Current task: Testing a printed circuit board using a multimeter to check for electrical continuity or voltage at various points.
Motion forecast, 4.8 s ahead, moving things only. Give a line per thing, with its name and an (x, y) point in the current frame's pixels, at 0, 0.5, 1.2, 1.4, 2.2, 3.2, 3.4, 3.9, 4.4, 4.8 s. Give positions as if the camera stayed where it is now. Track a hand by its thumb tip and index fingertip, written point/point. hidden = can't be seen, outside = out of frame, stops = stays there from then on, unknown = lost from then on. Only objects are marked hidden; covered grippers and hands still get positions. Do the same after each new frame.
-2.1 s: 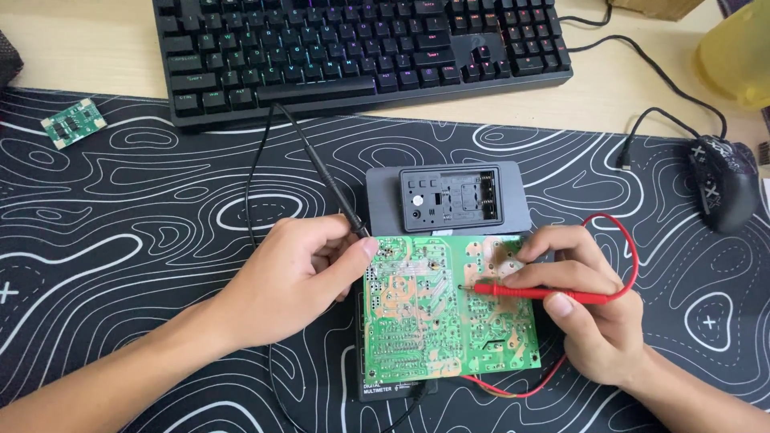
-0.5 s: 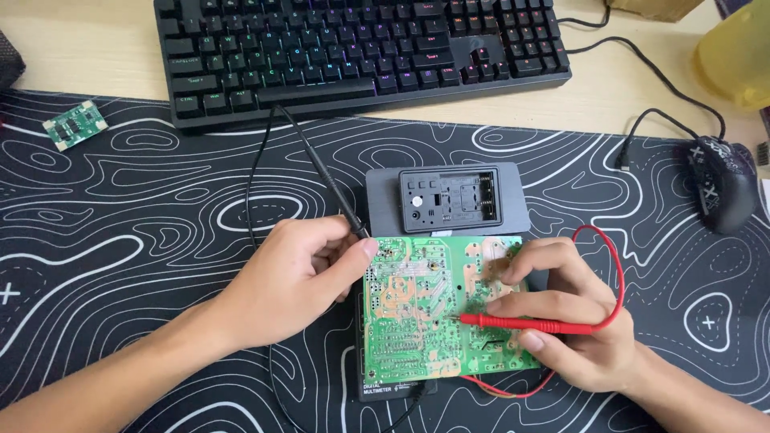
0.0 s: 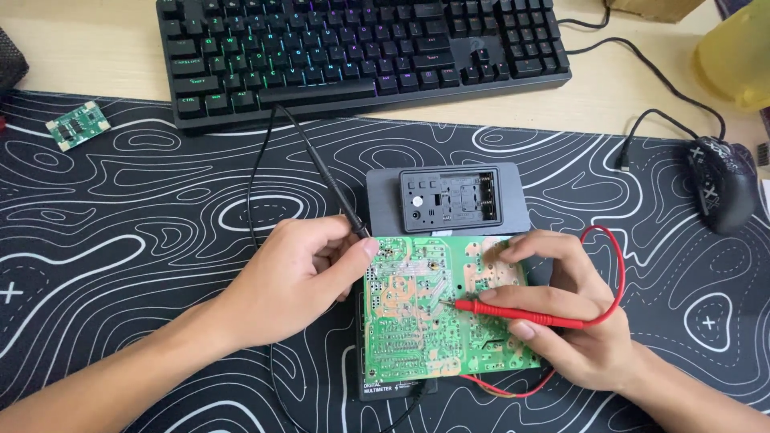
red multimeter probe: (515, 314) (515, 315) (514, 306) (509, 317) (514, 302) (513, 324) (515, 335) (516, 330) (520, 315) (507, 305)
right hand: (517, 317)/(485, 300) (519, 322)/(486, 297) (517, 312)/(491, 287) (512, 325)/(483, 298) (520, 310)/(494, 285) (523, 336)/(483, 304) (531, 344)/(484, 317) (530, 333)/(484, 310) (533, 317)/(495, 295) (518, 315)/(487, 283)

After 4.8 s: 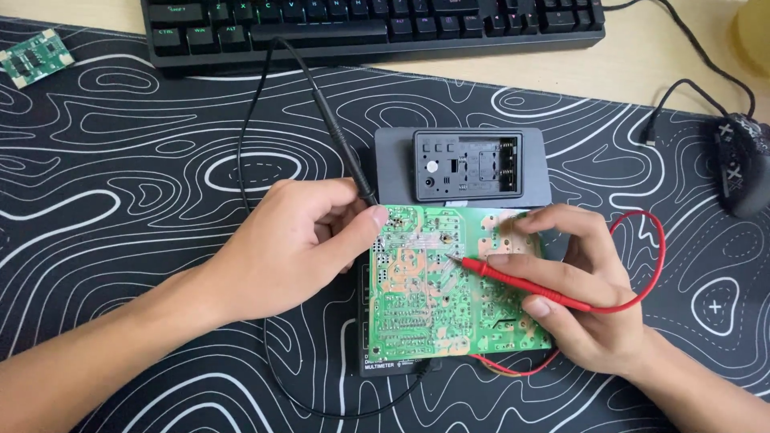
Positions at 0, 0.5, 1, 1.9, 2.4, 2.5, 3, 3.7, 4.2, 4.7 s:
red multimeter probe: (522, 284) (516, 288) (526, 287) (523, 301) (527, 291) (532, 292) (539, 291) stops
right hand: (535, 295)/(501, 259) (534, 298)/(493, 262) (546, 303)/(505, 263) (541, 307)/(494, 278) (541, 299)/(504, 267) (550, 301)/(509, 269) (557, 299)/(517, 266) stops

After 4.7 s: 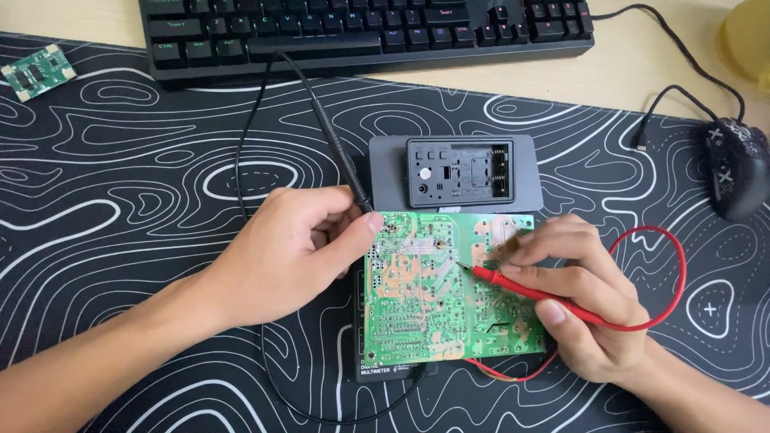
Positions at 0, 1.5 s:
black multimeter probe: (344, 165) (304, 208)
left hand: (378, 220)/(329, 258) (364, 205)/(351, 225)
right hand: (549, 304)/(511, 273) (548, 319)/(515, 293)

